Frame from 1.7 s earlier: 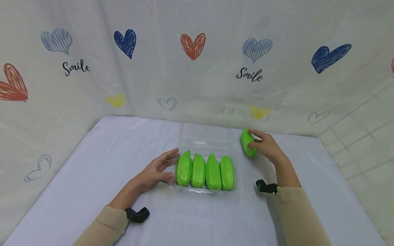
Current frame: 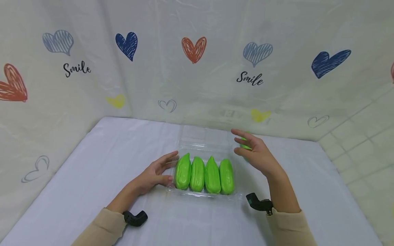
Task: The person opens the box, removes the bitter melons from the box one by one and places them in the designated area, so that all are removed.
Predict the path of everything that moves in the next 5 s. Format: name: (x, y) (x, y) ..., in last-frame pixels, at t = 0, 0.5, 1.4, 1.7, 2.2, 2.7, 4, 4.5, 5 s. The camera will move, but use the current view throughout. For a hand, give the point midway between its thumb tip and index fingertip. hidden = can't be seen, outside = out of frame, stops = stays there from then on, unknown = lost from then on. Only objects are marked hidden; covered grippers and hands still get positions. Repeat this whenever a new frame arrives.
right hand: (239, 140) (234, 143) (214, 158) (213, 160) (211, 163) (215, 158) (213, 160) (210, 168) (211, 161)

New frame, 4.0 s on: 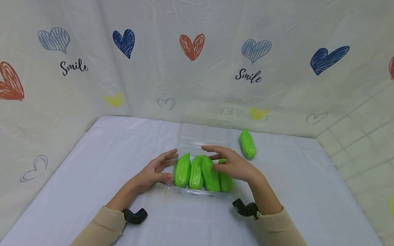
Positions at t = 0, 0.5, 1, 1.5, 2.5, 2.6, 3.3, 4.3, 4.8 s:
green bitter melon: (210, 174) (210, 174) (208, 172) (210, 159) (214, 151) (214, 151) (218, 148) (232, 144) (235, 144)
right hand: (211, 158) (209, 166) (210, 159) (212, 151) (218, 144) (219, 143) (223, 142) (238, 137) (241, 137)

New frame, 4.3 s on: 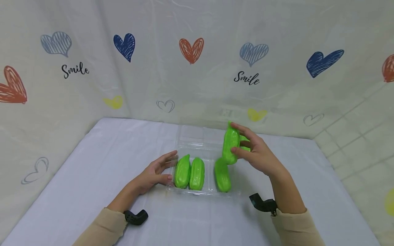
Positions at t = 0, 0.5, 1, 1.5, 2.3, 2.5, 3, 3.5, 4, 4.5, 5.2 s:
green bitter melon: (231, 145) (234, 145) (235, 146) (237, 146) (244, 146) (248, 144) (253, 143) (257, 143) (261, 142) (263, 142) (265, 141)
right hand: (236, 138) (240, 138) (241, 138) (243, 138) (251, 138) (253, 137) (259, 135) (263, 135) (266, 134) (268, 135) (271, 133)

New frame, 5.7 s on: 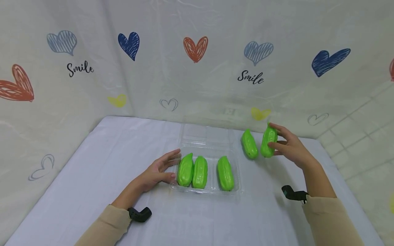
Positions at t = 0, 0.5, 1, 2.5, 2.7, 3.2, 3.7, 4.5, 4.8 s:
green bitter melon: (269, 141) (269, 142) (268, 144) (266, 146) (265, 146) (262, 147) stops
right hand: (275, 133) (274, 135) (272, 137) (269, 139) (269, 139) (270, 139) (271, 136) (255, 137) (249, 138)

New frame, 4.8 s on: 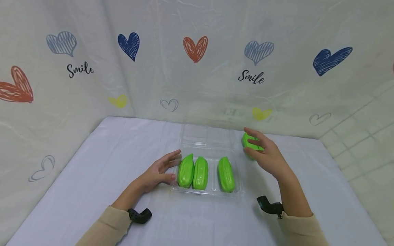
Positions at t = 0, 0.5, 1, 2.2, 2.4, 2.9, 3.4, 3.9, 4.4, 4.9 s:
right hand: (249, 139) (240, 146) (232, 150) (221, 159) (220, 161) (221, 163) (219, 166) (217, 172) (218, 171) (220, 169)

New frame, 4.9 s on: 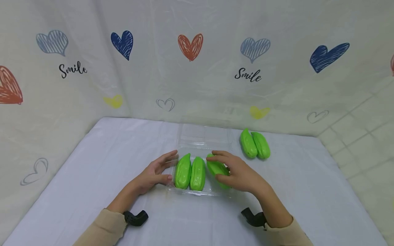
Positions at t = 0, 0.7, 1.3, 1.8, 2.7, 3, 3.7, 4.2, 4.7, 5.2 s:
green bitter melon: (219, 171) (221, 158) (227, 153) (234, 150) (251, 143) (257, 142) (266, 141) (270, 141) (274, 142) (278, 142)
right hand: (217, 169) (223, 154) (230, 147) (238, 143) (257, 136) (262, 135) (273, 133) (276, 133) (281, 133) (285, 134)

